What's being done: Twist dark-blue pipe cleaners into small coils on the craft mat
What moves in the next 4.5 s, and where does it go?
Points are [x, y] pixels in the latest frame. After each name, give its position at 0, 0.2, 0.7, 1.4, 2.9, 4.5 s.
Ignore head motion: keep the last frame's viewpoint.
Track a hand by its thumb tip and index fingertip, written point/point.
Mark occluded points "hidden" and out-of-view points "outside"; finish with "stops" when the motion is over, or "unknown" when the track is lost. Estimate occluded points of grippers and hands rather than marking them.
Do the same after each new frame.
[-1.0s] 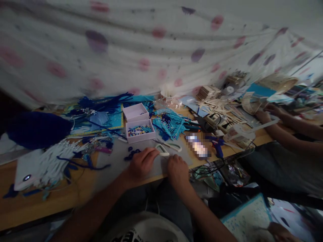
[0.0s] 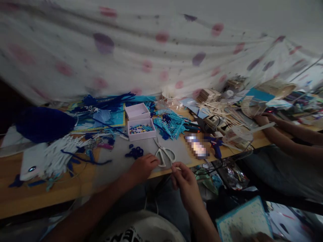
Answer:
thin pale string: [169, 168] [153, 162] [127, 169] [132, 160] hidden hidden
left hand: [156, 165]/[160, 165] [151, 155]/[153, 152] [128, 150]/[133, 155] [122, 151]/[129, 152] [81, 152]/[82, 152] [99, 142]/[102, 140]
right hand: [173, 166]/[172, 168] [153, 168]/[154, 171] unknown

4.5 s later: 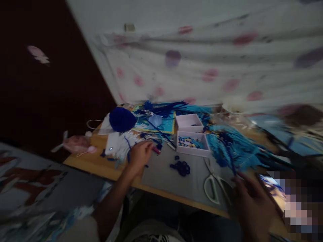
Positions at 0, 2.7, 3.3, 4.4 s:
short dark-blue pipe cleaner: [230, 159] [221, 151] [221, 155] [221, 155]
thin pale string: hidden hidden [168, 164] [179, 208]
left hand: [152, 146]/[154, 144] [115, 164]/[111, 163] [163, 169]/[162, 169] unknown
right hand: [235, 177]/[237, 172] [228, 168]/[227, 164] [215, 178]/[211, 168] [192, 203]/[182, 210]

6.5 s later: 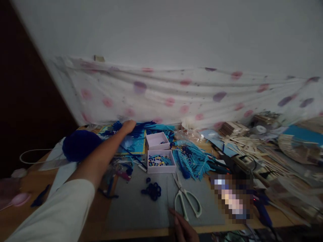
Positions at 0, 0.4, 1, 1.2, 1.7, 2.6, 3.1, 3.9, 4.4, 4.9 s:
long dark-blue pipe cleaner: hidden hidden [188, 164] [179, 207] outside outside outside outside outside [150, 222]
thin pale string: hidden hidden [184, 206] [193, 216] [194, 213] [177, 207] [174, 214] [169, 217] [183, 225] hidden

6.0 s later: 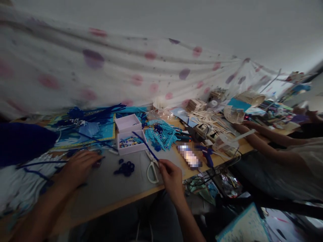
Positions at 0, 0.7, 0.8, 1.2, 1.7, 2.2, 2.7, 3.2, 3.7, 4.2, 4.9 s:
white-handled scissors: [152, 167] [152, 167] [152, 167] [153, 165] [156, 170] [169, 195] [162, 195] [160, 195] [162, 195] [158, 190] [169, 183]
short dark-blue pipe cleaner: [146, 146] [112, 194] [108, 194] [95, 198] [118, 182] [133, 186] [134, 192] [140, 190] [143, 191] [134, 191] [128, 189]
left hand: [96, 160]/[104, 158] [138, 196]/[146, 190] [136, 193]/[143, 192] [128, 183]/[132, 182] [131, 177]/[134, 174] [144, 168]/[143, 168] [151, 174]/[149, 175] [157, 179]/[152, 182] [157, 182]/[153, 185] [154, 179]/[151, 181] [144, 171]/[144, 169]
right hand: [160, 163]/[156, 163] [148, 192]/[142, 198] [154, 189]/[150, 193] [156, 171]/[156, 167] [162, 179]/[163, 171] [170, 217]/[164, 186] [153, 206]/[155, 187] [152, 204]/[150, 191] [152, 205]/[149, 193] [150, 194]/[146, 188] [163, 185]/[163, 178]

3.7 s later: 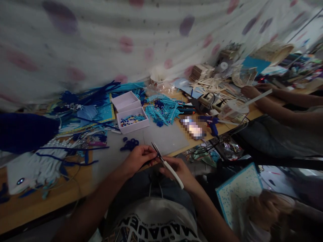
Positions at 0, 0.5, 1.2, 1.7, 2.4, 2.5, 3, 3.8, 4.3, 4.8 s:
white-handled scissors: [166, 164] [163, 161] [173, 154] [170, 133] [172, 131] stops
short dark-blue pipe cleaner: [146, 163] [139, 163] [133, 162] [131, 160] [150, 148] [152, 150] [156, 151] [153, 151] [150, 152] [148, 155]
left hand: [161, 154]/[157, 157] [158, 151]/[156, 153] [147, 146]/[147, 144] [122, 135]/[120, 135] [137, 136]/[135, 139] [139, 137]/[137, 140] [146, 146]/[146, 148] [141, 142]/[143, 144] [145, 150]/[147, 150] [146, 154]/[150, 156]
right hand: [158, 172]/[155, 163] [156, 164]/[152, 159] [167, 156]/[168, 150] [177, 136]/[172, 132] [154, 152]/[151, 150] [155, 155]/[150, 157] [165, 153]/[163, 159] [165, 156]/[161, 159] [153, 156]/[150, 151] [151, 156]/[147, 159]

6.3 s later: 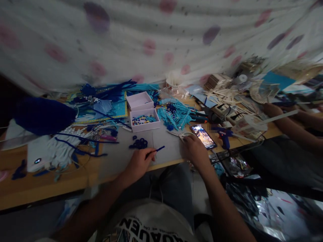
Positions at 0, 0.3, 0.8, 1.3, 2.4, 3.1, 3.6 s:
left hand: [156, 153]/[157, 157] [158, 152]/[161, 152] [157, 153]/[159, 153] [154, 153]/[158, 152] [159, 155]/[160, 155] stops
right hand: [185, 143]/[182, 138] [187, 142]/[184, 139] [187, 141]/[185, 131] [184, 138]/[184, 129] [169, 136]/[168, 139] stops

